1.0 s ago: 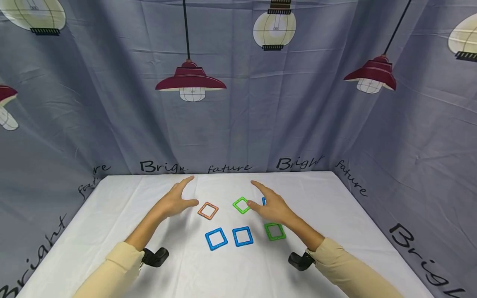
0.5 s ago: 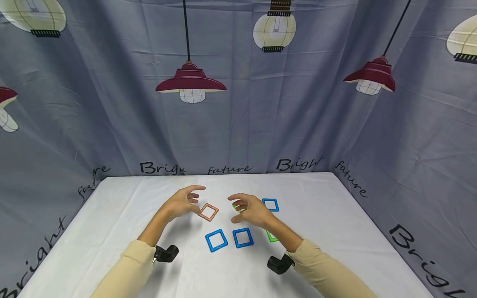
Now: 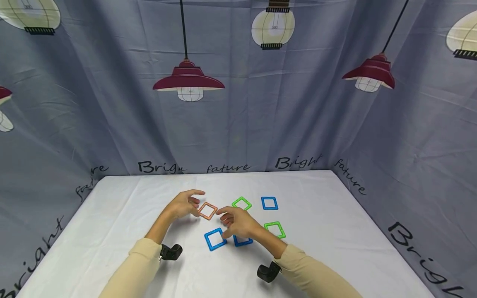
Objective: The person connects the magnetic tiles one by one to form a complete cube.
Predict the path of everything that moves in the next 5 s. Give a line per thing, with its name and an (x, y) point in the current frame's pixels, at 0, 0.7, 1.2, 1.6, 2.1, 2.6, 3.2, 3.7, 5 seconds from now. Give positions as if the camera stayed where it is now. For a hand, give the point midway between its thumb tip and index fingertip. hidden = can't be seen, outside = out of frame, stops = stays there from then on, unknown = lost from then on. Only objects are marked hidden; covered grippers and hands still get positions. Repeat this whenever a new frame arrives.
orange square magnetic tile: (207, 211) (207, 210) (207, 211) (205, 213) (194, 220) (195, 223) (195, 223) (196, 224) (200, 220)
blue square magnetic tile: (215, 239) (215, 238) (215, 240) (215, 240) (215, 231) (213, 224) stops
left hand: (207, 205) (209, 209) (210, 211) (209, 214) (197, 222) (198, 225) (197, 226) (197, 227) (203, 214)
right hand: (224, 226) (223, 237) (223, 240) (223, 239) (224, 231) (221, 225) stops

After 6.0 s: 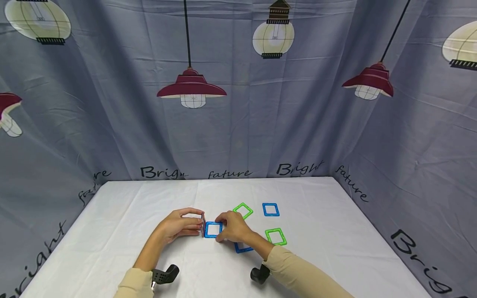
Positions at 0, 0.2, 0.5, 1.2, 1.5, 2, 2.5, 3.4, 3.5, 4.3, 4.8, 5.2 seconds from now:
green square magnetic tile: (243, 211) (243, 211) (243, 211) (243, 211) (243, 211) (243, 211) (242, 210) (240, 210) (237, 209) (221, 211) (216, 213) (214, 214)
right hand: (221, 231) (221, 231) (221, 231) (221, 231) (221, 231) (234, 212) (252, 208) (248, 210) (246, 209) (231, 210) (225, 212) (224, 214)

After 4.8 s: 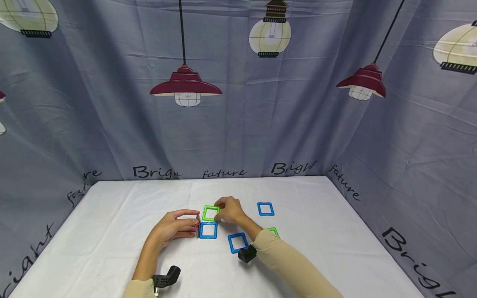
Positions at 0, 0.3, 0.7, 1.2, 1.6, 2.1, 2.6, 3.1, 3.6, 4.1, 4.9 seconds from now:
blue square magnetic tile: (238, 243) (238, 243) (238, 243) (238, 243) (238, 243) (238, 243) (238, 243) (238, 243) (238, 243) (238, 242) (230, 233)
right hand: (220, 212) (219, 213) (219, 213) (219, 210) (219, 209) (220, 212) (222, 212) (233, 219) (244, 235) (247, 244) (238, 235)

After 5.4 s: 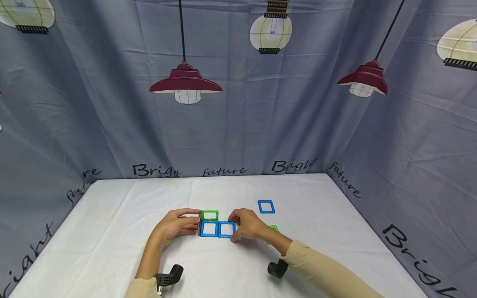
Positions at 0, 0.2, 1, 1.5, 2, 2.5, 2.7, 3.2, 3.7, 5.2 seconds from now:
orange square magnetic tile: (200, 223) (200, 223) (200, 223) (200, 223) (200, 223) (200, 224) (199, 224) (200, 224) (200, 223) (216, 227)
blue square magnetic tile: (227, 229) (227, 229) (227, 228) (225, 225) (221, 223) (219, 224) (219, 224) (219, 224) (219, 223) (217, 211)
right hand: (235, 231) (235, 231) (235, 230) (233, 225) (227, 220) (223, 221) (223, 221) (223, 221) (223, 221) (230, 208)

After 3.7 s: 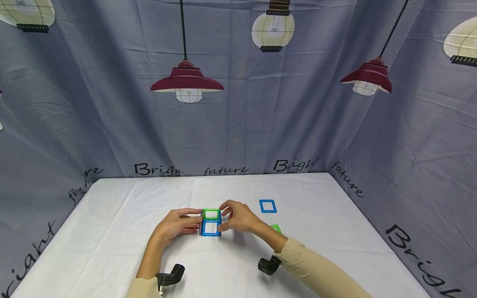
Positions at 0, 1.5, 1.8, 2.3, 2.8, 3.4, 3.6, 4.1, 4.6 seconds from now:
orange square magnetic tile: (201, 223) (217, 227) stops
blue square magnetic tile: (221, 223) (218, 210) stops
left hand: (207, 215) (210, 224) (211, 222) (218, 213) stops
right hand: (224, 220) (231, 207) (230, 207) (230, 207) (230, 206) (255, 210) (264, 216) (283, 233) (282, 234)

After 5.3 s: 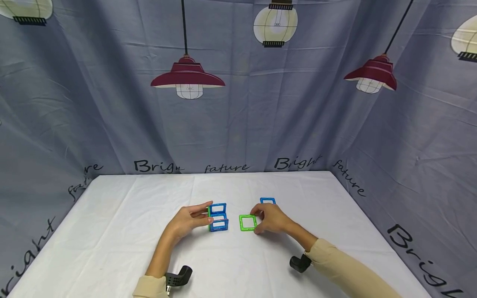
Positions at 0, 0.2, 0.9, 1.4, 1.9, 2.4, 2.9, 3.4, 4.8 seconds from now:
green square magnetic tile: (248, 223) (241, 221) (235, 219) (235, 220) (234, 216) (233, 216) (231, 216) stops
right hand: (259, 225) (251, 223) (245, 220) (246, 221) (245, 215) (243, 212) (240, 212) (234, 212) (234, 211)

